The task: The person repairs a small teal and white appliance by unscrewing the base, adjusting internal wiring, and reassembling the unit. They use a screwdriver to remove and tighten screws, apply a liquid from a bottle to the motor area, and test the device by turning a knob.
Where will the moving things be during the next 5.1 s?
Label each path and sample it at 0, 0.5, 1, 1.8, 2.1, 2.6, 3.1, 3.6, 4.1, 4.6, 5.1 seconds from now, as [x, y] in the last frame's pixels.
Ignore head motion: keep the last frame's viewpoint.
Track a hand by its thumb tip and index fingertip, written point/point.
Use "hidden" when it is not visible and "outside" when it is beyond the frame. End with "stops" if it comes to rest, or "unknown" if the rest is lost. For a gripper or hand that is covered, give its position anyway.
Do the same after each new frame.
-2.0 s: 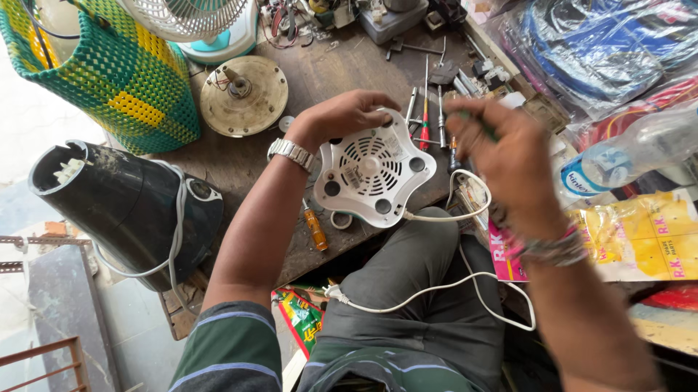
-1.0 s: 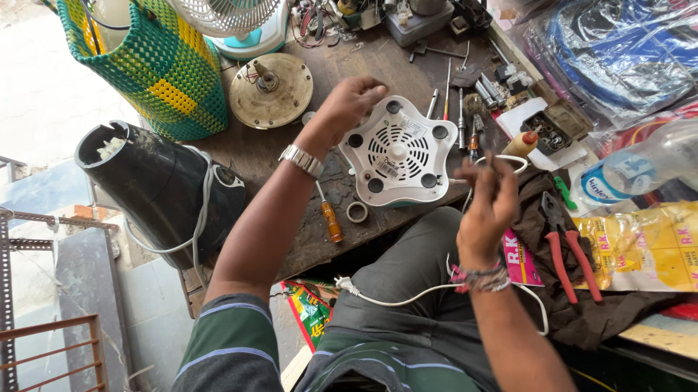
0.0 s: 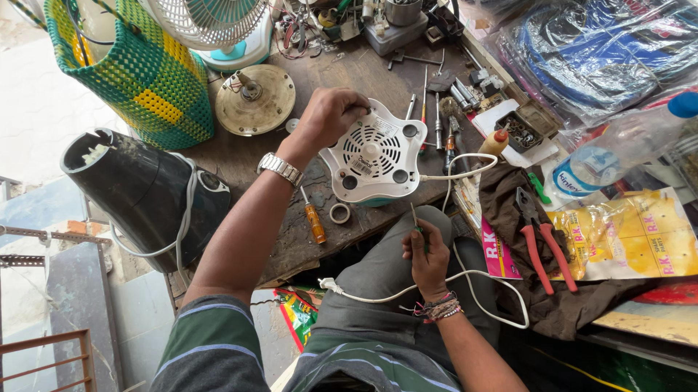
green-handled screwdriver: [418, 229] [416, 227] [416, 225] [417, 224] [422, 221] [405, 126] [383, 114] [390, 114] [388, 114] [383, 110] [378, 107]
left hand: [362, 113]/[366, 104] [360, 110]/[361, 102] [350, 108]/[365, 109] [349, 107]/[366, 105] [360, 117]/[363, 110] [359, 112]/[362, 104] [362, 111]/[364, 104] [368, 101]/[360, 91] [366, 102]/[370, 102] [367, 104]/[371, 105] [370, 101]/[377, 93]
right hand: [414, 235]/[414, 222] [413, 234]/[413, 222] [413, 234]/[413, 221] [414, 235]/[413, 221] [422, 229]/[418, 218] [399, 129]/[403, 119] [385, 115]/[387, 113] [384, 112]/[385, 111] [384, 113]/[386, 111] [377, 115]/[373, 110] [386, 112]/[388, 106]

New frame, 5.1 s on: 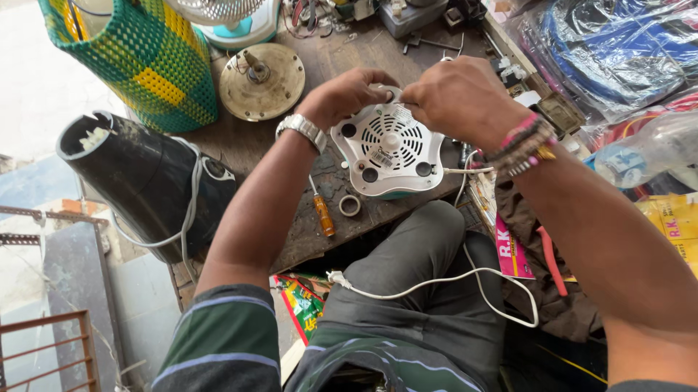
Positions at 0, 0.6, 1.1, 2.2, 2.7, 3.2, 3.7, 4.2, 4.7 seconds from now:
teal and white appliance: [390, 145] [388, 151] [382, 151] [398, 154] [405, 162] [421, 125] [422, 120] stops
green-handled screwdriver: [401, 102] [402, 112] hidden hidden [442, 223] [483, 104] [442, 176] [434, 170] [433, 152]
left hand: [393, 95]/[399, 87] [392, 100]/[399, 93] [391, 103]/[400, 93] [403, 106]/[415, 95] [389, 116]/[393, 112] [404, 150]/[396, 144] [403, 149]/[392, 80] [403, 150]/[387, 78] [402, 144]/[362, 96]
right hand: [410, 108]/[412, 102] [401, 118]/[404, 112] [404, 119]/[402, 110] [417, 112]/[428, 109] [422, 223]/[445, 205] [459, 101]/[472, 77] [433, 176]/[434, 160] [424, 172]/[425, 157] [422, 158]/[422, 148]

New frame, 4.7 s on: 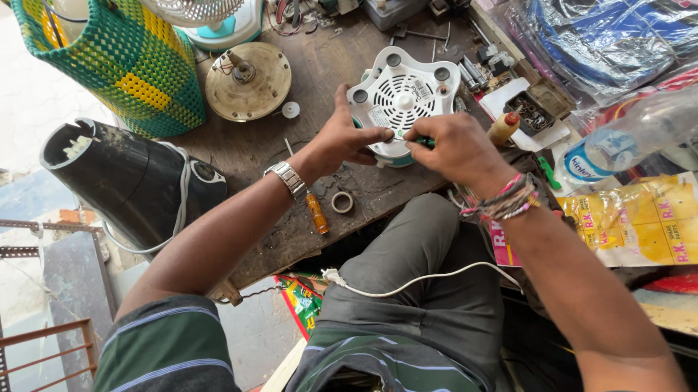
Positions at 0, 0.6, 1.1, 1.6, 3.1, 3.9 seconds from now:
teal and white appliance: [404, 106] [454, 123] [447, 134] [421, 135] [401, 133] [407, 128]
green-handled screwdriver: [420, 140] [439, 176] [499, 182] [482, 139] [453, 143] [408, 155]
left hand: [388, 134]/[345, 86] [401, 198]/[390, 147] [403, 199]/[395, 167] [396, 188]/[389, 156] [375, 143]/[363, 141] [360, 149]/[345, 94]
right hand: [408, 147]/[408, 137] [444, 185]/[441, 171] [468, 184]/[495, 148] [450, 135]/[465, 100] [431, 142]/[445, 130] [400, 164]/[399, 148]

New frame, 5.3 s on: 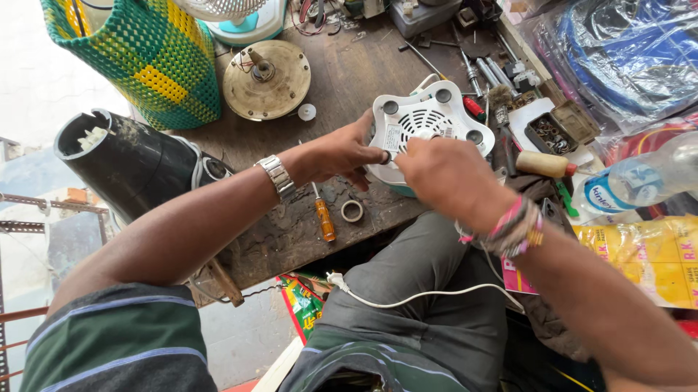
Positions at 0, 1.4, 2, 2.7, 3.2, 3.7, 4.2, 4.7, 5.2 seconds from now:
teal and white appliance: [428, 128] [421, 140] [424, 134] [414, 143] [412, 144] [422, 145] [425, 144] [503, 148] [503, 148]
green-handled screwdriver: [395, 160] [392, 171] hidden hidden [399, 145] [395, 144] [394, 146] [484, 173] [590, 204]
left hand: [388, 155]/[378, 108] [385, 152]/[378, 97] [387, 156]/[373, 100] [387, 157]/[365, 96] [384, 154]/[366, 95] [385, 152]/[367, 95] [386, 153]/[366, 96] [377, 206]/[377, 156] [407, 209]/[411, 181]
right hand: [410, 168]/[410, 168] [400, 190]/[399, 172] [387, 182]/[390, 178] [428, 166]/[426, 159] [412, 148]/[411, 142] [415, 139]/[402, 143] [419, 141]/[401, 142] [387, 207]/[387, 204] [543, 185]/[588, 160]

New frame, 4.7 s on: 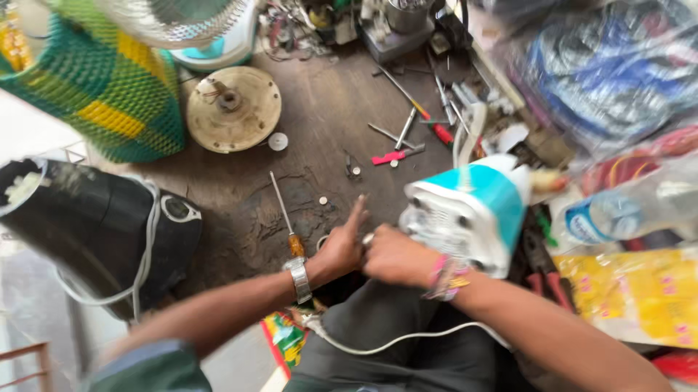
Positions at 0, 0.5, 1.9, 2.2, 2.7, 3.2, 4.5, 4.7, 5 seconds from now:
teal and white appliance: [467, 216] [467, 216] [374, 213] [372, 212] [368, 204] [371, 208] [373, 202] [377, 216] [382, 220]
green-handled screwdriver: [470, 213] [582, 251] [390, 317] [446, 288] [394, 163] [397, 172] [373, 160] [392, 167] [423, 179]
left hand: [367, 233]/[365, 182] [397, 238]/[400, 209] [365, 163]/[364, 140] [351, 141]/[345, 126] [360, 142]/[368, 134] [358, 147]/[373, 136] [366, 151]/[373, 149] [374, 158]/[383, 151] [381, 164]/[392, 157]
right hand: [374, 238]/[374, 235] [534, 227]/[580, 202] [363, 303]/[385, 265] [415, 286]/[428, 250] [387, 171]/[395, 154] [383, 175]/[390, 160] [374, 170]/[379, 166] [384, 173]/[385, 170] [403, 183]/[403, 172]

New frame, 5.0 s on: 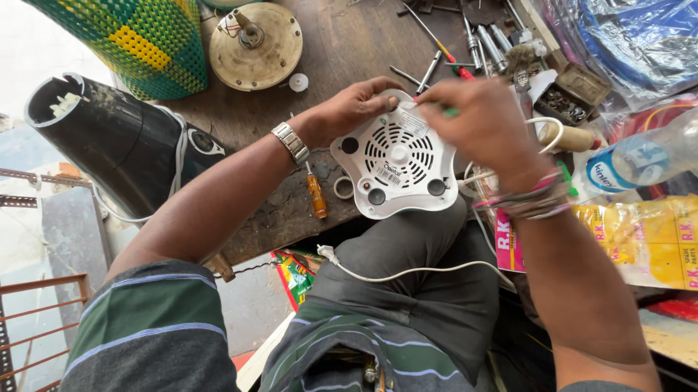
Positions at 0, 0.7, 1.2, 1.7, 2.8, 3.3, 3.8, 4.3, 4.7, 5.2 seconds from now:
teal and white appliance: [397, 156] [393, 150] [393, 154] [396, 153] [381, 160] [376, 162] [379, 168] [386, 158] stops
green-handled screwdriver: [442, 110] [433, 101] [416, 96] hidden [402, 126] [418, 120] [437, 112] [459, 104] [466, 116] [461, 119]
left hand: [396, 100]/[406, 97] [391, 99]/[397, 102] [393, 99]/[400, 99] [393, 99]/[400, 99] [393, 102]/[406, 102] [394, 102]/[409, 102] [394, 105]/[409, 103] [394, 105]/[408, 101] [391, 105]/[408, 100] [371, 79]/[375, 64]
right hand: [421, 113]/[420, 105] [421, 108]/[420, 97] [413, 106]/[409, 96] [406, 98]/[402, 91] [399, 133]/[399, 120] [388, 128]/[390, 127] [393, 124]/[394, 122] [437, 112]/[445, 99] [446, 121]/[456, 109] [442, 127]/[446, 121]

